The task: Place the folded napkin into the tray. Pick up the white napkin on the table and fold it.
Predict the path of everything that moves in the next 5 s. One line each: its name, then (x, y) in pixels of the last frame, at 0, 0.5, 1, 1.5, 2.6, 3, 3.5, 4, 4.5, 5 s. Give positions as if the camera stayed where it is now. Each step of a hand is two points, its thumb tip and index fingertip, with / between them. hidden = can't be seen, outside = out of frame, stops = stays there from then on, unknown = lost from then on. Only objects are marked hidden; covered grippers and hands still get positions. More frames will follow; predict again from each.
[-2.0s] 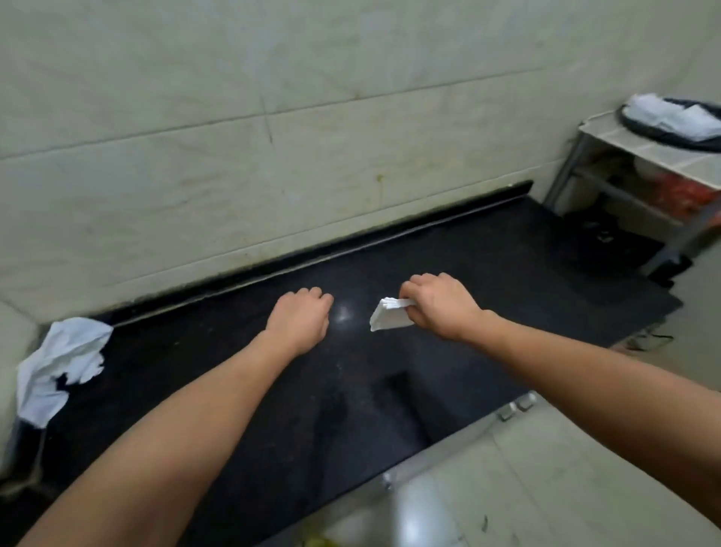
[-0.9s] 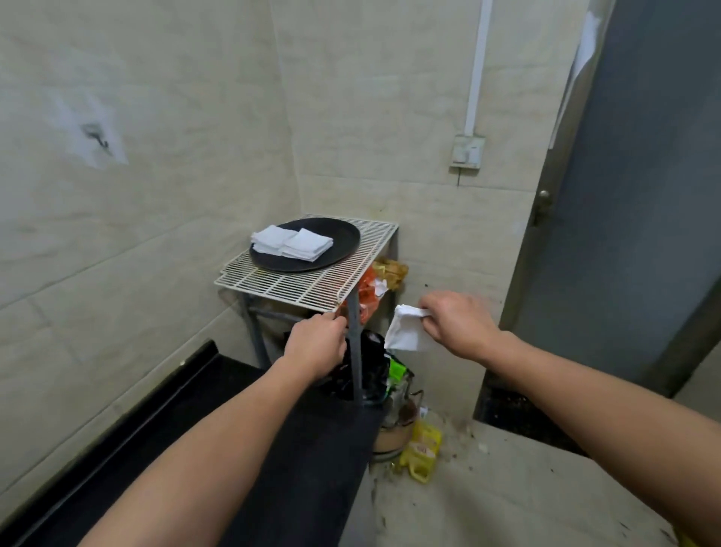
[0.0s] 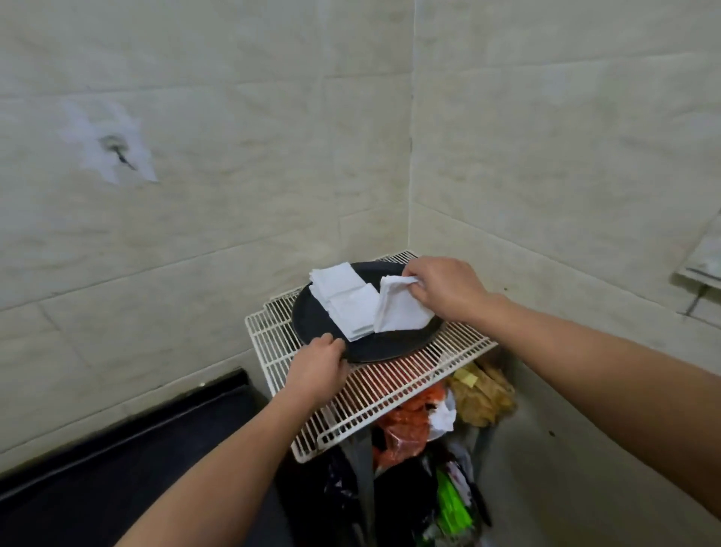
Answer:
white cloth napkin: (401, 305) (349, 262) (346, 273) (341, 284) (338, 285) (329, 267) (329, 267) hidden hidden hidden
left hand: (349, 356)/(345, 350) (341, 275)/(321, 260) (331, 282)/(324, 285) (326, 283)/(312, 280) (313, 286)/(309, 280) (278, 325)/(272, 325) outside unknown
right hand: (409, 279)/(406, 278) (350, 229)/(344, 232) (333, 238)/(328, 240) (323, 256)/(319, 255) (348, 259)/(344, 257) (325, 270)/(321, 268) outside/(83, 536) unknown

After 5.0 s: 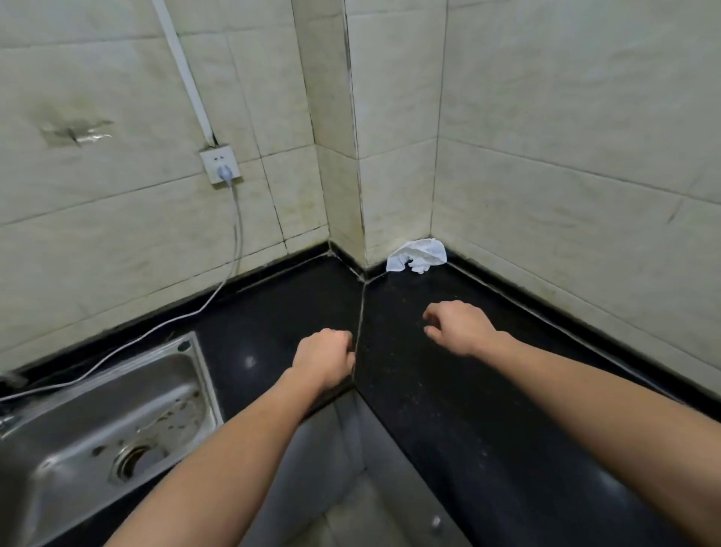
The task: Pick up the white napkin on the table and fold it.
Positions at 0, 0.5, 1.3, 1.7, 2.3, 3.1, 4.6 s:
white cloth napkin: (401, 258) (401, 258) (400, 267) (387, 304) (398, 324) (436, 370) (428, 361)
left hand: (352, 350)/(347, 349) (313, 282)/(310, 284) (344, 285)/(340, 287) (333, 296)/(330, 300) (352, 325)/(358, 316) (405, 340)/(407, 344) (383, 367)/(386, 367)
right hand: (425, 326)/(424, 316) (373, 277)/(377, 273) (397, 266)/(398, 265) (387, 296)/(388, 293) (407, 299)/(405, 305) (452, 361)/(455, 361) (450, 391)/(454, 390)

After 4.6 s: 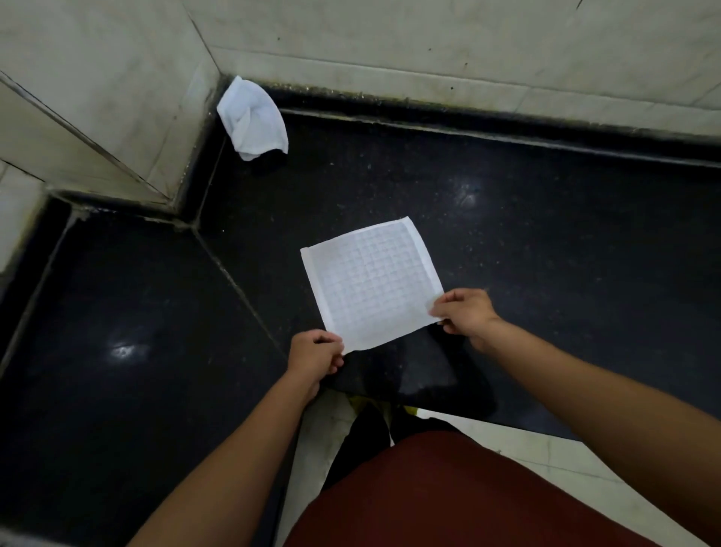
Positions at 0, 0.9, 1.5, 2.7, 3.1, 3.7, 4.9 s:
white cloth napkin: (372, 284) (366, 263) (360, 257) (328, 270) (323, 275) (336, 271) (428, 245)
left hand: (338, 348)/(341, 344) (309, 266)/(305, 275) (341, 284)/(339, 287) (278, 306)/(270, 288) (268, 309)/(261, 296) (323, 304)/(312, 262) (347, 237)/(345, 227)
right hand: (431, 313)/(436, 311) (403, 223)/(410, 225) (386, 272)/(386, 275) (326, 268)/(332, 259) (302, 278)/(316, 280) (355, 251)/(357, 244) (436, 227)/(445, 221)

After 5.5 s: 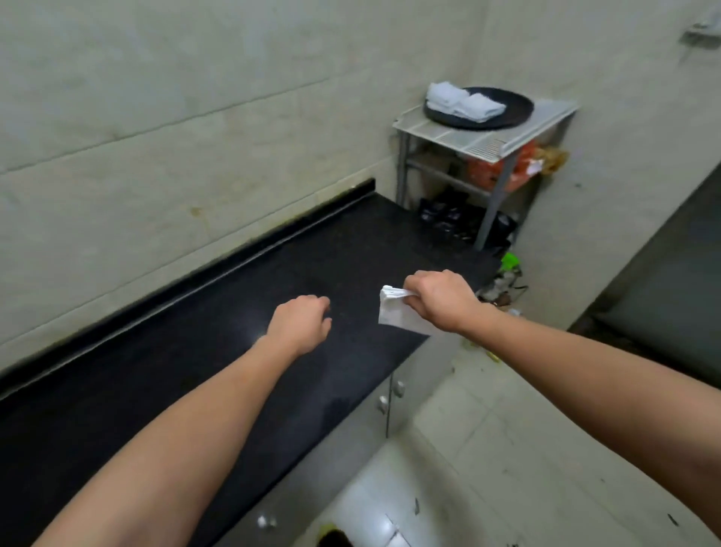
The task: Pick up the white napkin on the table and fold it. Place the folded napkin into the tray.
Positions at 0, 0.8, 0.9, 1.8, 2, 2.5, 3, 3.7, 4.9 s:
white cloth napkin: (401, 310) (609, 190) (613, 171) (537, 84) (521, 72) (501, 81) (503, 103) (497, 108) hidden
left hand: (330, 314)/(325, 310) (561, 170)/(554, 168) (568, 149)/(560, 150) (520, 101)/(517, 95) (507, 91)/(507, 84) (494, 95)/(489, 88) (501, 112)/(496, 107) (496, 104)/(484, 103) (511, 308)/(499, 316)
right hand: (403, 294)/(408, 291) (622, 178)/(628, 182) (627, 156)/(631, 161) (540, 63)/(534, 65) (519, 53)/(516, 56) (486, 71)/(482, 72) (484, 96)/(480, 97) (497, 100)/(486, 94) (496, 230)/(478, 232)

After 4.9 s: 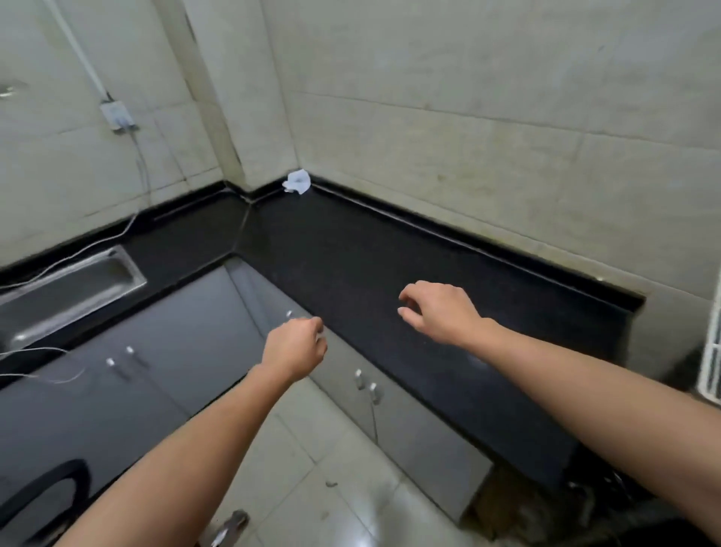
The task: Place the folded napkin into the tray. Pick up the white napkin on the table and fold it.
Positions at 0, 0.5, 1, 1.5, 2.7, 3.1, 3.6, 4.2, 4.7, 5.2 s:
white cloth napkin: (297, 182) (297, 182) (297, 182) (297, 182) (283, 189) (269, 206) (269, 231) (276, 241) (275, 236) (269, 231)
left hand: (321, 333)/(319, 331) (203, 294)/(204, 294) (188, 241)/(188, 243) (177, 211)/(177, 214) (208, 208)/(207, 211) (208, 205)/(211, 208) (221, 225)/(223, 228) (254, 224)/(263, 223) (244, 231)/(252, 230) (239, 234)/(242, 233)
right hand: (398, 305)/(401, 297) (268, 268)/(274, 264) (244, 227)/(249, 225) (234, 207)/(240, 207) (273, 187)/(275, 189) (261, 199)/(271, 188) (261, 244)/(262, 244) (287, 219)/(292, 217) (289, 219)/(294, 219) (266, 252)/(265, 248)

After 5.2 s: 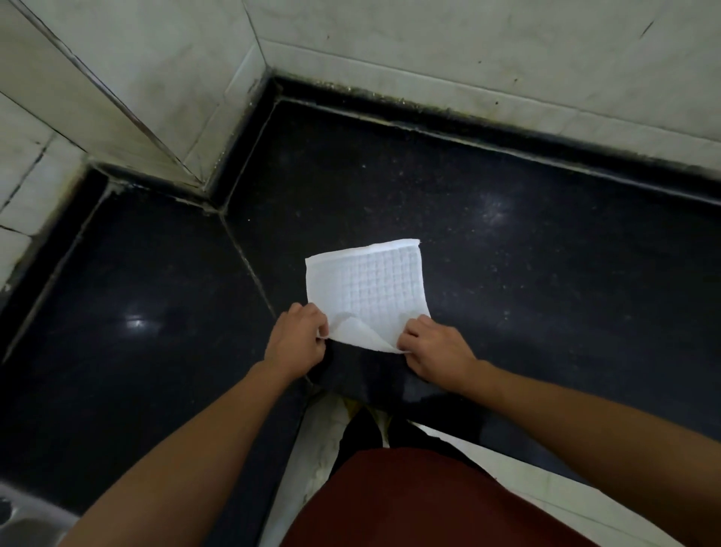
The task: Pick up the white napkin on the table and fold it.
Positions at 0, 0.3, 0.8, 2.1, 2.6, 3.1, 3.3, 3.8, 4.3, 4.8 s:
white cloth napkin: (367, 294) (356, 305) (344, 297) (341, 271) (341, 273) (285, 284) (292, 289) (291, 282) stops
left hand: (319, 339)/(325, 333) (321, 376)/(322, 369) (300, 330)/(304, 330) (307, 313)/(308, 303) (312, 311)/(311, 282) (250, 322)/(247, 309) (233, 340)/(230, 327) (300, 308)/(299, 282) (299, 328)/(298, 318) (305, 325)/(300, 328)
right hand: (418, 365)/(414, 359) (413, 368)/(409, 362) (418, 298)/(415, 296) (420, 280)/(422, 279) (393, 256)/(406, 257) (307, 279)/(313, 276) (293, 286)/(304, 281) (333, 263)/(333, 260) (339, 255)/(341, 244) (342, 313)/(343, 302)

